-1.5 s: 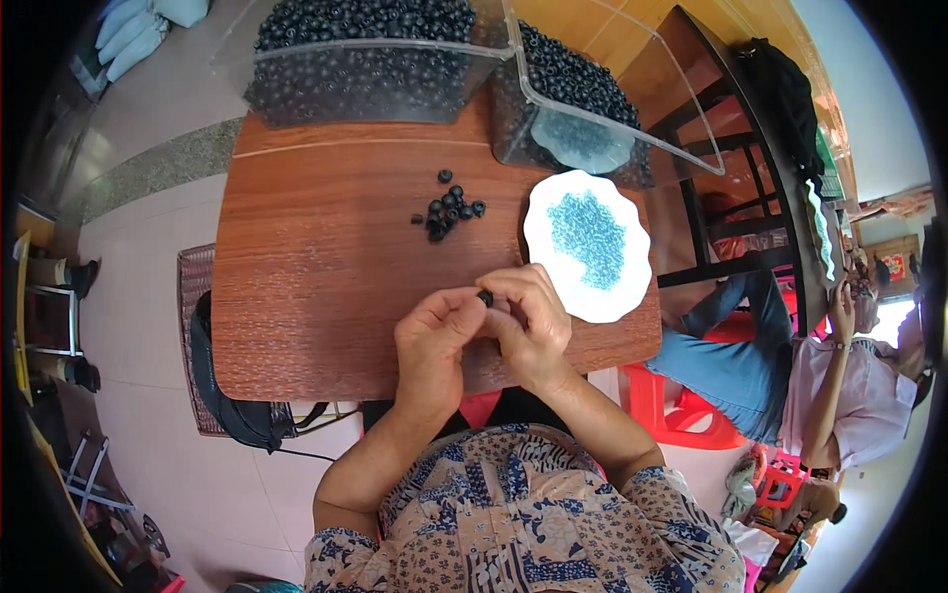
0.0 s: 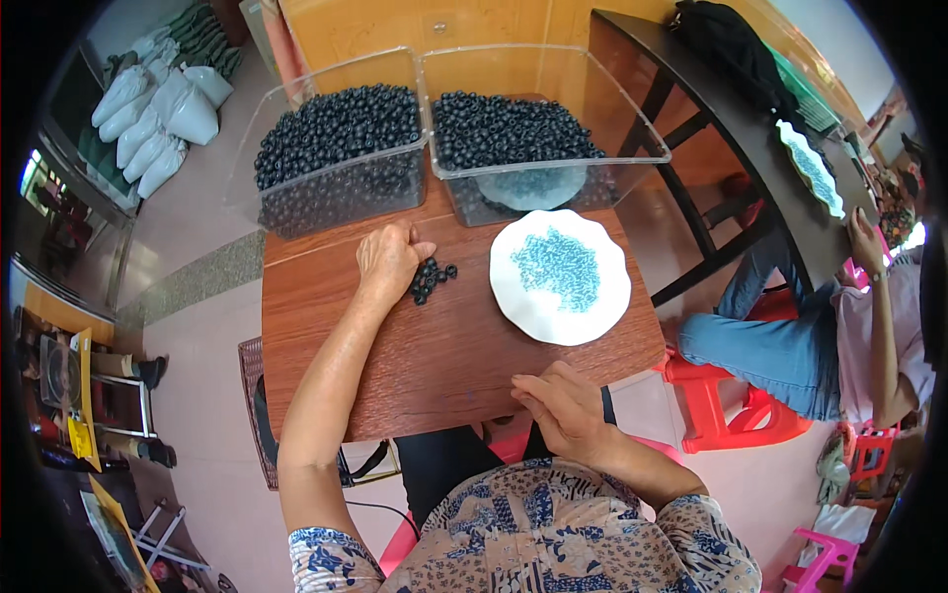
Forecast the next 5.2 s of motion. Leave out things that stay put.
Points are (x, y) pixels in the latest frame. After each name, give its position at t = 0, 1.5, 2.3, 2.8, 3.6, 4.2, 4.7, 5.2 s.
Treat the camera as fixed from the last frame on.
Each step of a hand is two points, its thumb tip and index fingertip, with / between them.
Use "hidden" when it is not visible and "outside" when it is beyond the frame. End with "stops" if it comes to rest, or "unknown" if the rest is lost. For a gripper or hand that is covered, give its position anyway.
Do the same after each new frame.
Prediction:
black round bead: hidden (526, 337) (508, 388) (475, 377) (465, 369) stops
left hand: (430, 246)/(411, 243) (519, 343)/(515, 319) (497, 391)/(507, 373) (467, 373)/(477, 372) (455, 371)/(469, 364) stops
right hand: (524, 394)/(520, 376) (551, 345)/(551, 322) (528, 405)/(524, 390) (552, 312)/(545, 305) (561, 305)/(555, 294) (555, 315)/(546, 305) (562, 309)/(550, 300) (559, 306)/(555, 299)

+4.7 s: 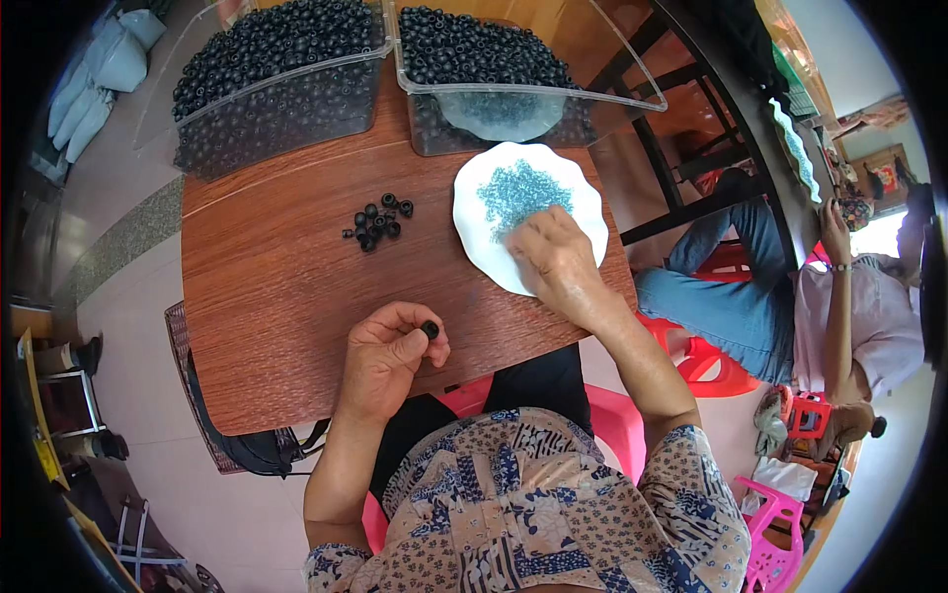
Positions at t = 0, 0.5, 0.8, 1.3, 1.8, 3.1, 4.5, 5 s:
black round bead: (430, 329) (428, 330) (431, 327) (448, 325) (429, 323) (386, 322) (435, 313) (443, 304)
small black cylindrical insert: (348, 233) (348, 233) (348, 233) (348, 233) (348, 233) hidden (439, 314) hidden
left hand: (420, 334)/(432, 321) (418, 336)/(430, 320) (423, 333)/(432, 318) (445, 332)/(444, 312) (428, 332)/(432, 311) (377, 331)/(386, 314) (433, 324)/(430, 302) (436, 308)/(439, 291)
right hand: (529, 253)/(517, 243) (525, 250)/(521, 242) (515, 260)/(520, 255) (473, 327)/(469, 319) (454, 328)/(441, 318) (361, 236)/(349, 233) (450, 319)/(441, 298) (455, 312)/(443, 284)

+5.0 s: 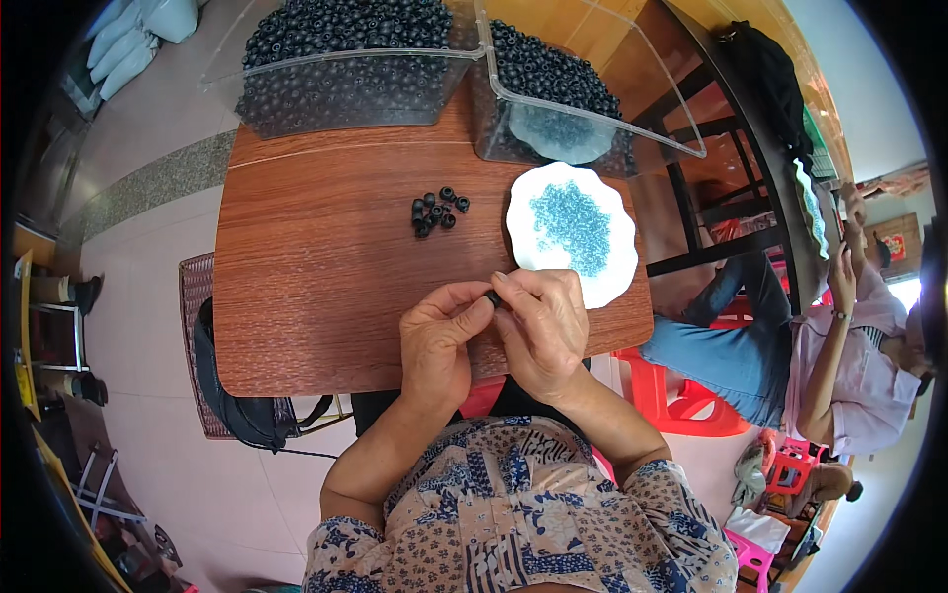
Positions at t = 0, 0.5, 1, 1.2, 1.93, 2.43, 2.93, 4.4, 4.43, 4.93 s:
black round bead: (493, 296) (484, 297) (486, 289) (489, 291) (416, 241) hidden hidden hidden hidden hidden
left hand: (485, 299)/(488, 284) (484, 302)/(484, 286) (477, 294)/(481, 278) (475, 296)/(479, 280) (411, 253)/(411, 239) (333, 31)/(336, 3) (414, 207)/(399, 195) (430, 292)/(450, 274) (432, 294)/(452, 277) (422, 289)/(446, 280)
right hand: (500, 306)/(502, 275) (496, 308)/(500, 280) (494, 298)/(500, 267) (495, 298)/(500, 272) (476, 323)/(477, 279) (500, 333)/(500, 303) (499, 343)/(494, 317) (459, 302)/(456, 279) (458, 304)/(455, 281) (449, 307)/(446, 280)

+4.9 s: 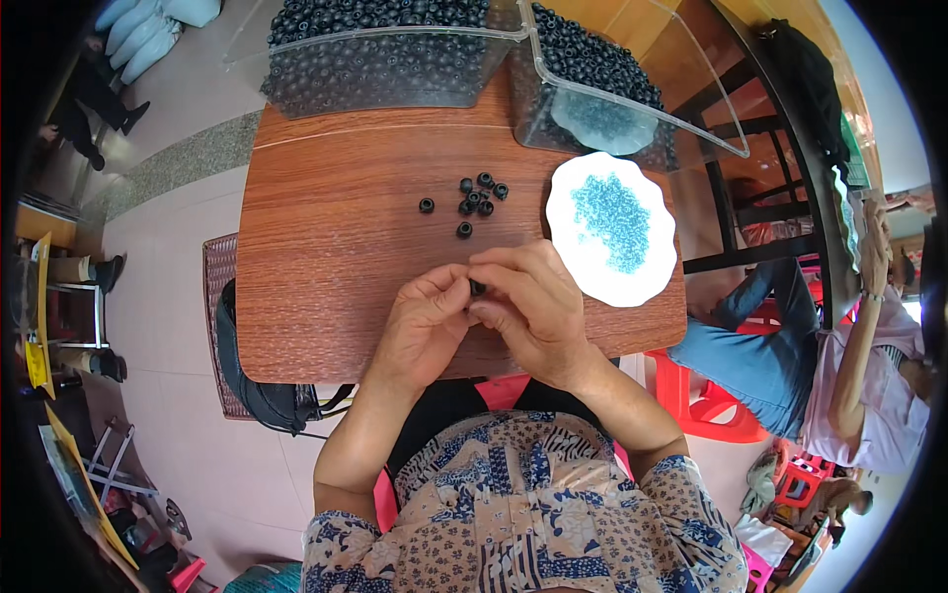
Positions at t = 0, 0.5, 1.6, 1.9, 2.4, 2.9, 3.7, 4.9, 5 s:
left hand: (454, 280)/(479, 271) (463, 290)/(483, 289) (467, 299)/(481, 295) (470, 299)/(481, 295) (468, 299)/(482, 295) (466, 299)/(482, 295) (471, 293)/(485, 284) (452, 285)/(467, 269) (449, 281)/(467, 266)
right hand: (483, 300)/(481, 272) (524, 266)/(527, 238) (599, 257)/(596, 247) (590, 252)/(585, 241) (607, 258)/(603, 244) (592, 254)/(594, 246) (597, 257)/(597, 248) (507, 276)/(498, 256) (516, 219)/(510, 202)

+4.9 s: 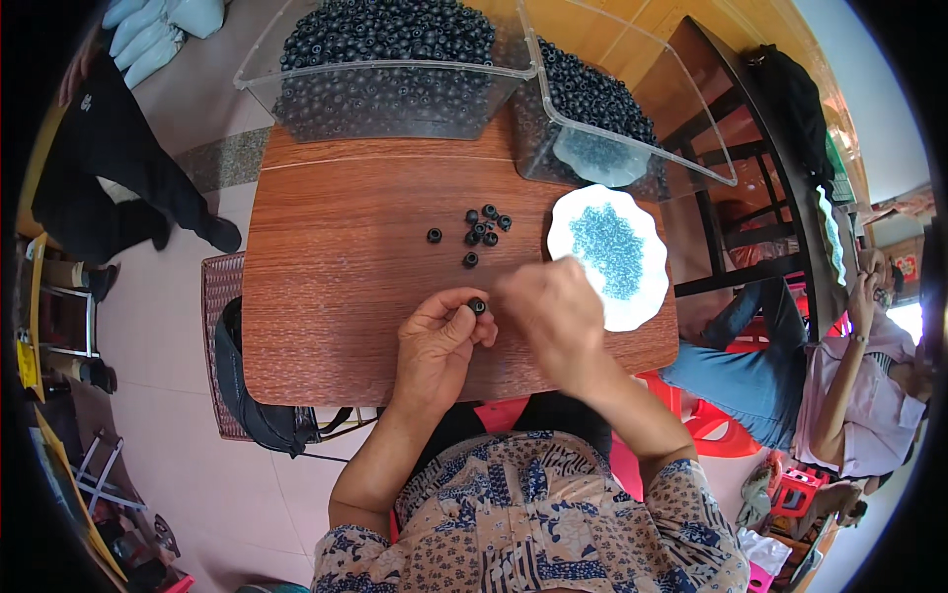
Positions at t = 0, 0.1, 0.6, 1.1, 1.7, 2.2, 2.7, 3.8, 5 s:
black round bead: (476, 305) (474, 306) (470, 304) (475, 302) (485, 307) (486, 307) (488, 306) (496, 293) (465, 302)
small black cylindrical insert: (489, 225) (489, 225) (497, 237) (507, 251) (493, 310) (493, 305) hidden hidden hidden
left hand: (462, 311)/(477, 296) (460, 308)/(476, 293) (455, 307)/(471, 293) (463, 306)/(475, 289) (470, 308)/(484, 291) (473, 309)/(484, 293) (474, 305)/(488, 295) (475, 290)/(491, 290) (457, 303)/(461, 290)
right hand: (515, 304)/(508, 285) (524, 250)/(518, 233) (502, 231)/(491, 216) (513, 257)/(517, 246) (504, 325)/(500, 304) (505, 316)/(500, 297) (504, 311)/(500, 300) (498, 305)/(504, 277) (521, 326)/(528, 286)

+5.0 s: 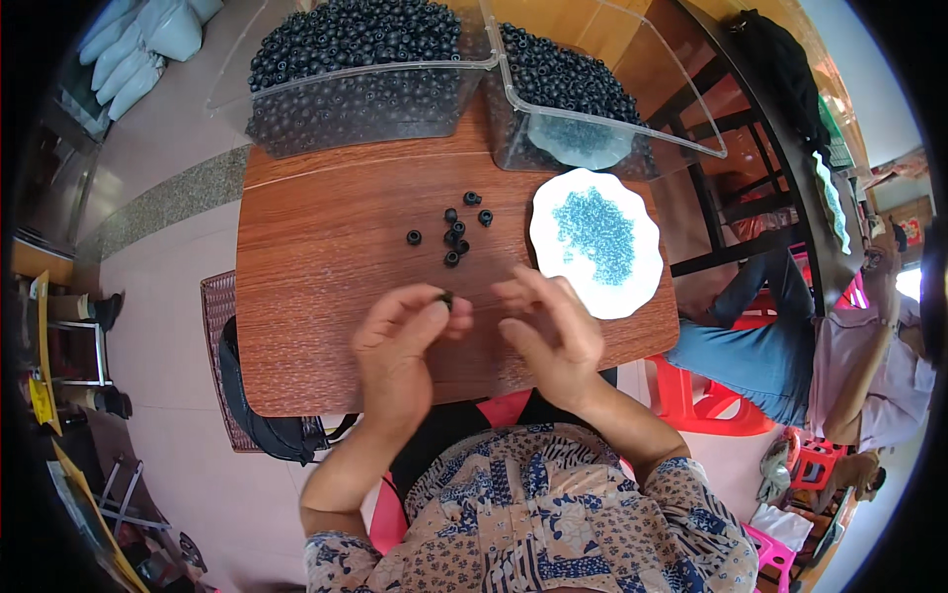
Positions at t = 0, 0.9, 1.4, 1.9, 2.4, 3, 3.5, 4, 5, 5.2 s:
black round bead: (413, 237) (413, 237) (393, 256) (496, 329) (512, 326) (511, 326) (497, 306) (500, 313) (507, 311) (512, 305)
left hand: (438, 303)/(442, 289) (418, 222)/(410, 205) (397, 262)/(392, 249) (503, 339)/(492, 319) (520, 336)/(506, 314) (518, 336)/(505, 314) (500, 313)/(493, 296) (498, 319)/(494, 301) (499, 312)/(507, 299) (506, 309)/(512, 294)
right hand: (507, 320)/(510, 280) (546, 336)/(547, 317) (597, 288)/(597, 277) (589, 271)/(585, 260) (580, 272)/(574, 261) (561, 261)/(565, 256) (547, 303)/(563, 300) (513, 329)/(524, 323) (518, 296)/(526, 297) (611, 153)/(610, 154)

